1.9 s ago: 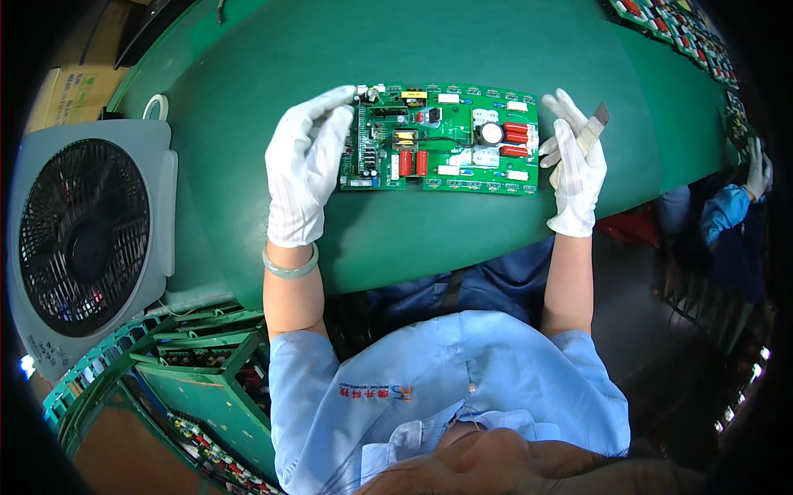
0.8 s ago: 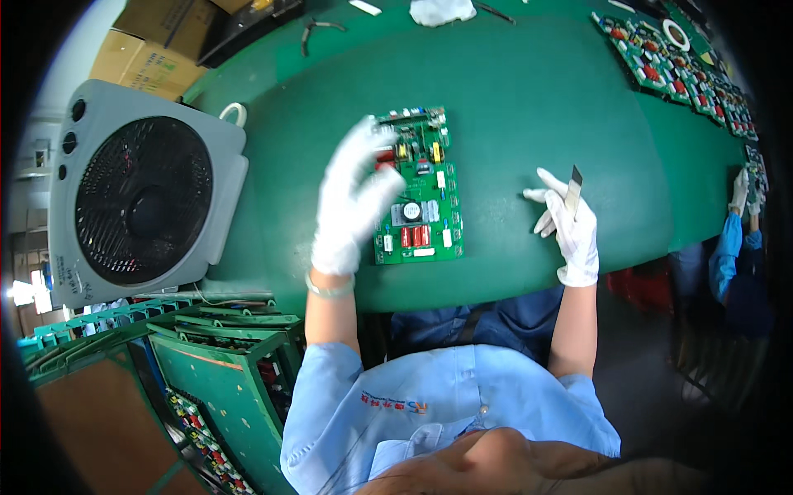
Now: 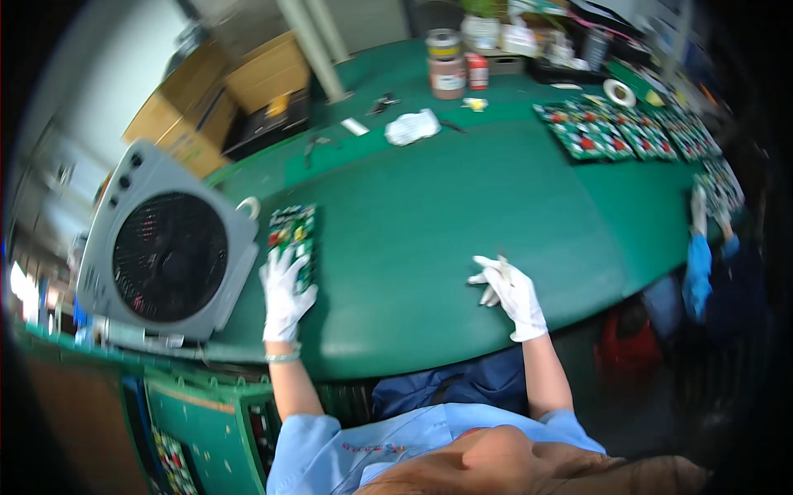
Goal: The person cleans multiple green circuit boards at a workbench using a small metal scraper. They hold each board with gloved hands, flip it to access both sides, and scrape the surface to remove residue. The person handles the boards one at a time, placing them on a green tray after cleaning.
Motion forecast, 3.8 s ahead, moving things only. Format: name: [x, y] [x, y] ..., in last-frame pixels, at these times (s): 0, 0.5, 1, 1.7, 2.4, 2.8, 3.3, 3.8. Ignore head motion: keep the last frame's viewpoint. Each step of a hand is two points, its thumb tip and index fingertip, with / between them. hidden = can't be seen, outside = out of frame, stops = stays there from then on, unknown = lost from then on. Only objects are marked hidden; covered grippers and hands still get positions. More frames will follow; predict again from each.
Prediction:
green circuit board: [582, 131] [582, 131] [576, 135] [432, 275] [424, 245] stops
small metal scraper: [504, 270] [601, 173] [600, 163] [571, 184] [527, 213] [534, 211] [535, 218] [524, 225]
left hand: [315, 289]/[306, 258] [419, 256]/[421, 247] [418, 260]/[421, 250] [383, 265]/[373, 277] [372, 244]/[381, 246] [369, 246]/[381, 247] [358, 247]/[372, 244] [350, 247]/[360, 240]
right hand: [492, 270]/[482, 260] [587, 174]/[592, 168] [579, 155]/[592, 157] [481, 310]/[468, 305] [510, 217]/[505, 224] [516, 216]/[510, 223] [512, 225]/[509, 230] [501, 231]/[498, 239]

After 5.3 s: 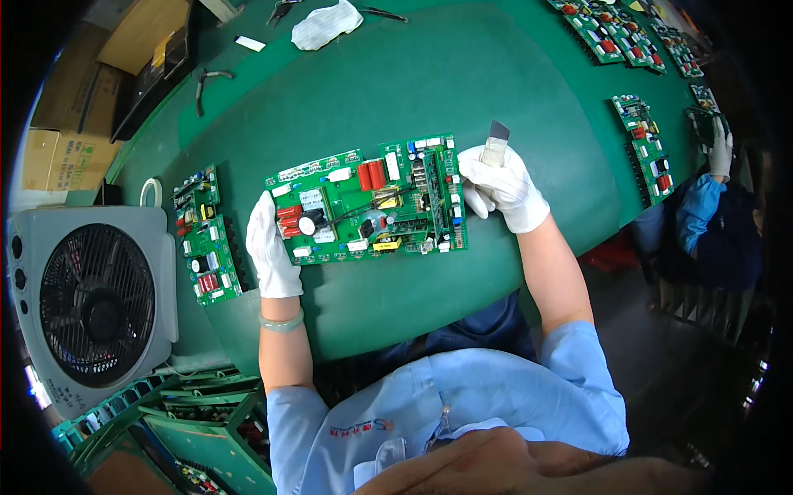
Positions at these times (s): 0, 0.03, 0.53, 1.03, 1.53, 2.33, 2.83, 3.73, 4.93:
small metal scraper: [494, 147] [494, 147] [494, 147] [494, 144] [494, 140] [497, 140] [498, 141] [503, 129] [494, 127]
left hand: [263, 203]/[276, 189] [263, 202]/[277, 188] [263, 202]/[276, 190] [263, 205]/[275, 187] [268, 203]/[286, 190] [258, 211]/[282, 193] [255, 214]/[278, 190] [270, 215]/[293, 192] [278, 214]/[298, 207]
right hand: [465, 165]/[455, 174] [465, 164]/[455, 173] [465, 164]/[454, 172] [463, 161]/[455, 171] [463, 154]/[449, 162] [462, 157]/[452, 161] [465, 157]/[458, 160] [477, 140]/[467, 144] [472, 137]/[460, 134]

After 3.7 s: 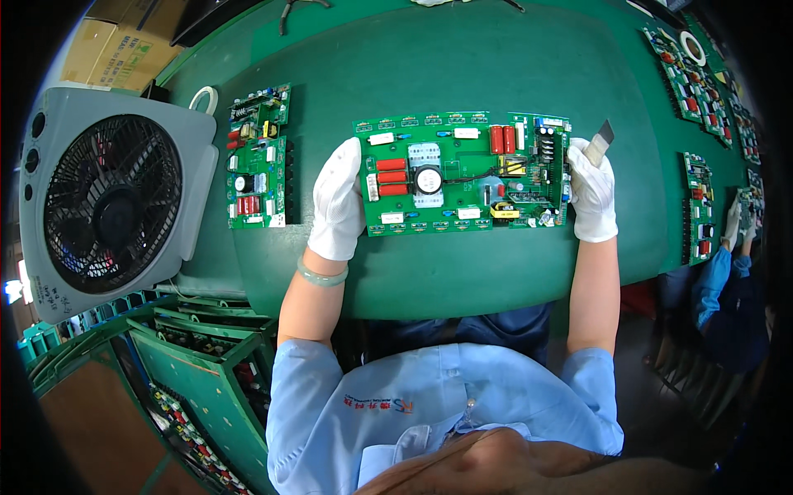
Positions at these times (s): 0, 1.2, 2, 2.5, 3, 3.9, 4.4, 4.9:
green circuit board: [463, 173] [470, 167] [470, 171] [484, 176] [525, 223] [519, 215] [523, 211] [521, 208]
small metal scraper: [597, 145] [586, 139] [587, 141] [574, 132] [627, 201] [429, 294] [461, 289] [493, 285]
left hand: [349, 148]/[378, 134] [361, 150]/[383, 150] [364, 149]/[382, 144] [381, 173]/[395, 133] [469, 254]/[501, 224] [450, 241]/[487, 191] [446, 232]/[481, 188] [435, 229]/[483, 183]
right hand: [573, 146]/[559, 145] [565, 141]/[550, 134] [567, 144]/[552, 133] [554, 144]/[551, 121] [622, 204]/[592, 188] [448, 284]/[437, 244] [480, 276]/[473, 239] [508, 275]/[502, 237]

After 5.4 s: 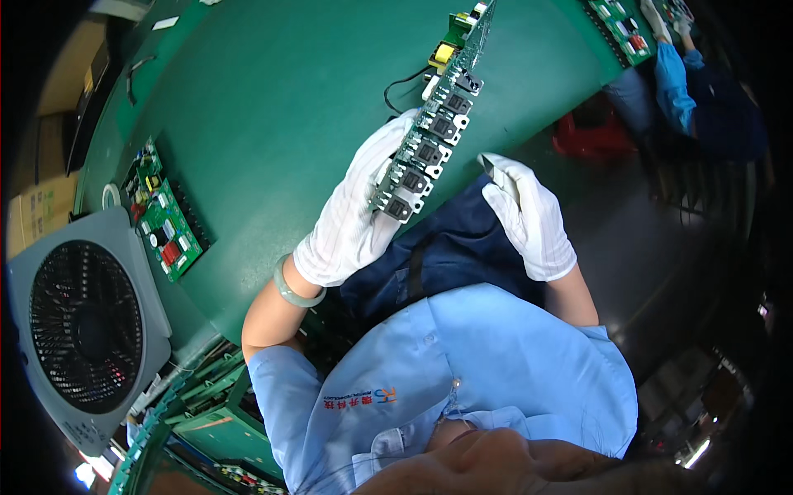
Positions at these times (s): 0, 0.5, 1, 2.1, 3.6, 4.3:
green circuit board: [436, 114] [440, 129] [440, 134] [441, 129] [440, 140] [438, 141]
small metal scraper: [493, 172] [472, 183] [475, 182] [476, 213] [495, 182] [494, 186]
left hand: [409, 194]/[418, 133] [400, 205]/[422, 136] [397, 213]/[413, 136] [403, 221]/[416, 138] [404, 204]/[407, 146] [402, 204]/[407, 146]
right hand: [483, 193]/[492, 159] [463, 187]/[469, 171] [468, 187]/[470, 170] [459, 212]/[461, 188] [480, 179]/[486, 163] [478, 184]/[485, 169]

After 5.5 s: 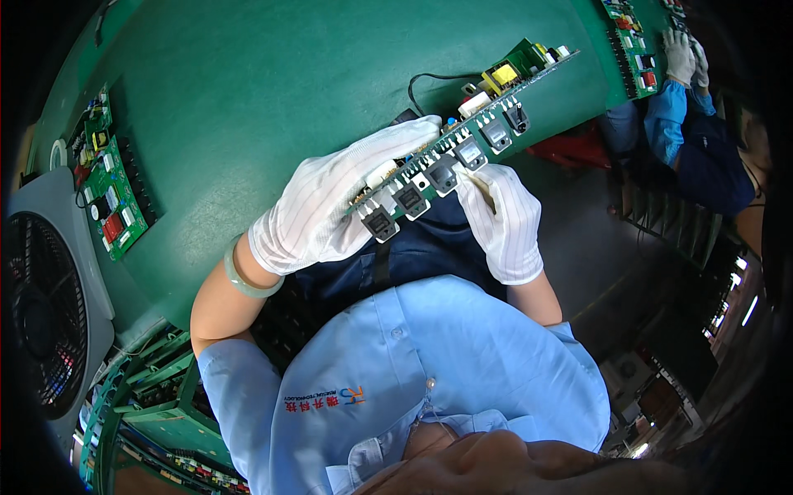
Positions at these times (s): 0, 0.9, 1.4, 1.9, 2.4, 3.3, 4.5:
green circuit board: [461, 136] [457, 133] [457, 134] [457, 134] [459, 136] [459, 136] [466, 93]
small metal scraper: [480, 188] [493, 182] [472, 192] [471, 193] [472, 196] [468, 190] [580, 167]
left hand: [400, 194]/[420, 136] [398, 196]/[417, 133] [398, 193]/[418, 132] [397, 198]/[419, 135] [393, 206]/[418, 134] [393, 211]/[417, 136] [403, 239]/[423, 190]
right hand: [465, 184]/[472, 168] [480, 188]/[496, 156] [459, 191]/[468, 177] [459, 192]/[466, 176] [458, 194]/[466, 178] [451, 191]/[467, 176] [534, 151]/[531, 130]

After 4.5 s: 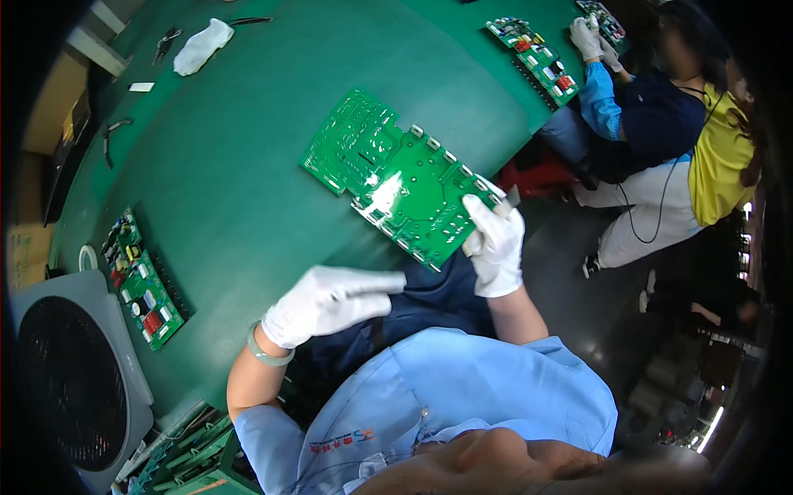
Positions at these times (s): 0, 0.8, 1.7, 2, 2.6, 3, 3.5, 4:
green circuit board: [400, 178] [351, 204] [357, 205] [357, 208] [377, 207] [376, 209] [378, 206] [384, 209]
small metal scraper: [511, 199] [382, 296] [415, 279] [431, 258] [486, 204] [470, 203] [473, 187] [459, 219]
left hand: [379, 304]/[386, 263] [315, 240]/[293, 197] [312, 238]/[290, 193] [313, 238]/[292, 192] [330, 254]/[303, 225] [330, 256]/[302, 231] [336, 257]/[306, 232] [348, 257]/[318, 234]
right hand: [466, 203]/[461, 187] [383, 277]/[353, 243] [420, 257]/[391, 226] [437, 239]/[416, 212] [478, 209]/[484, 173] [460, 206]/[468, 181] [472, 198]/[474, 193] [444, 215]/[451, 202]

